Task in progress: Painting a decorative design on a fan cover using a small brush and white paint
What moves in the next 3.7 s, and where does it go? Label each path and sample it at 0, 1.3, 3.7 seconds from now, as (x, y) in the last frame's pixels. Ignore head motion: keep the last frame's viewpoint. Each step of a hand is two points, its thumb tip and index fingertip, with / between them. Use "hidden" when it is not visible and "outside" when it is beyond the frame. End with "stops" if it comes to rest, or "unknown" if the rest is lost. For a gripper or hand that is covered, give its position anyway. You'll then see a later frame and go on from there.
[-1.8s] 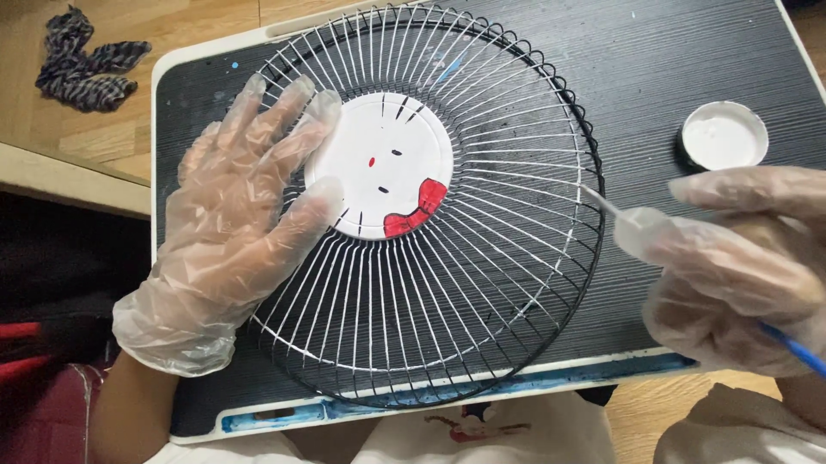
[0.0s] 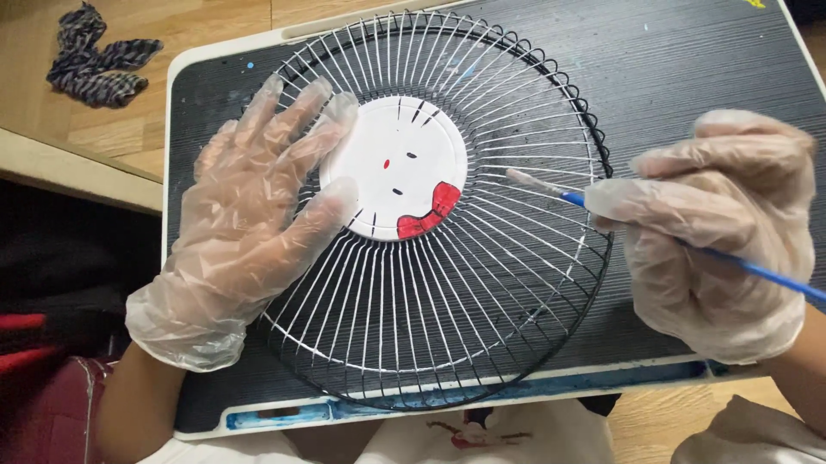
small blue paintbrush: (684, 241) (661, 205) (690, 323)
right hand: (633, 215)/(636, 195) (645, 179)/(611, 192) (690, 252)/(677, 300)

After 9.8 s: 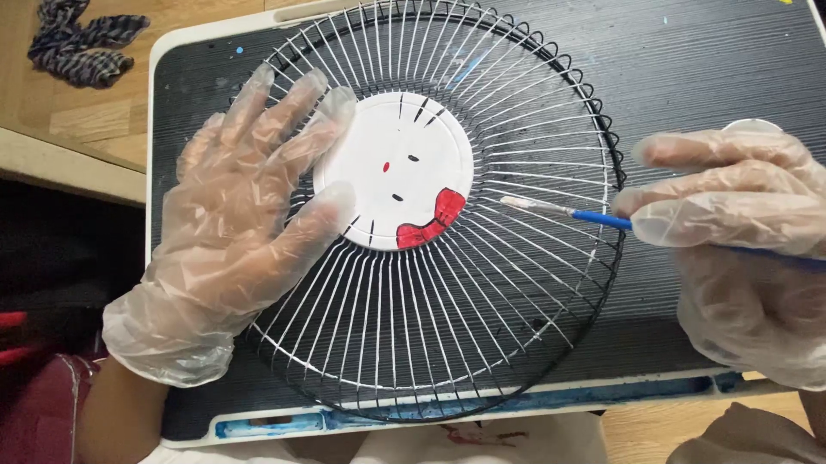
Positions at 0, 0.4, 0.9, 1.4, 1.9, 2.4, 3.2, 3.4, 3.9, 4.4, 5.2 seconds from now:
small blue paintbrush: (678, 235) (706, 247) (673, 271) (676, 285) (687, 304) (703, 307) (759, 310) (783, 316) outside outside (724, 228)
left hand: (344, 214)/(346, 124) (343, 211)/(345, 123) (341, 217)/(342, 122) (338, 222)/(338, 127) (334, 231)/(334, 133) (332, 240)/(336, 143) (325, 250)/(331, 145) (326, 251)/(331, 147) (326, 260)/(329, 150) (321, 262)/(327, 145) (352, 204)/(357, 121)
right hand: (679, 285)/(644, 217) (684, 289)/(677, 236) (610, 242)/(615, 254) (634, 266)/(616, 263) (611, 264)/(596, 266) (630, 263)/(649, 266) (683, 248)/(700, 261) (685, 240)/(697, 281) (758, 221)/(744, 239) (742, 209)/(752, 218) (676, 231)/(683, 215)

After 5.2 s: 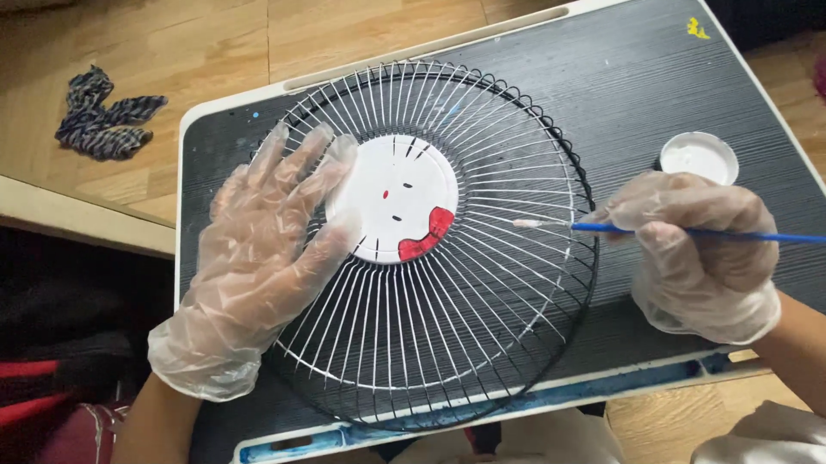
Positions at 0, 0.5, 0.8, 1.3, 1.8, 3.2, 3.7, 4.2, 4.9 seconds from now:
small blue paintbrush: (678, 232) (695, 264) (686, 288) (690, 321) (690, 334) (704, 356) (709, 349) (706, 361) outside
left hand: (347, 238)/(347, 165) (335, 242)/(335, 165) (338, 244)/(335, 169) (337, 253)/(334, 175) (333, 255)/(331, 175) (334, 255)/(331, 175) (330, 255)/(329, 186) (334, 254)/(332, 183) (339, 254)/(333, 171)
right hand: (638, 238)/(641, 223) (701, 241)/(710, 257) (681, 256)/(696, 278) (704, 289)/(693, 309) (702, 266)/(682, 298) (694, 282)/(637, 290) (682, 348)/(643, 313) (674, 360)/(658, 311) outside/(788, 179)

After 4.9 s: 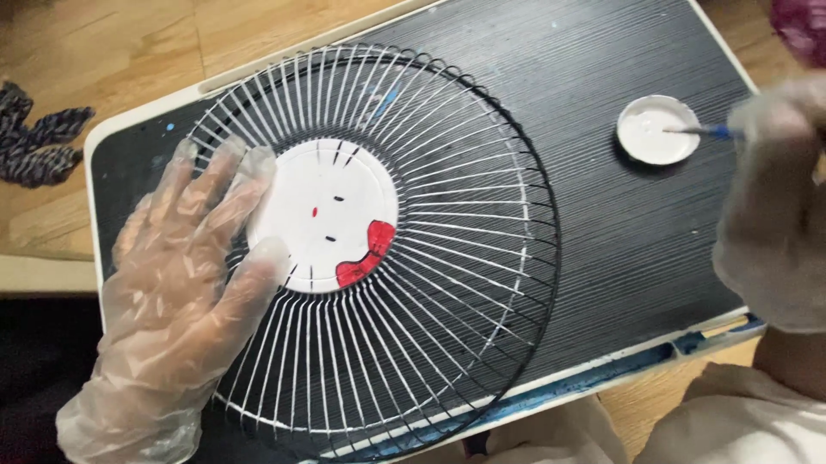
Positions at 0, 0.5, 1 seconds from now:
small blue paintbrush: (787, 134) (792, 42) (774, 50)
right hand: (786, 120)/(734, 138) (760, 26)/(764, 47) (724, 40)/(735, 46)

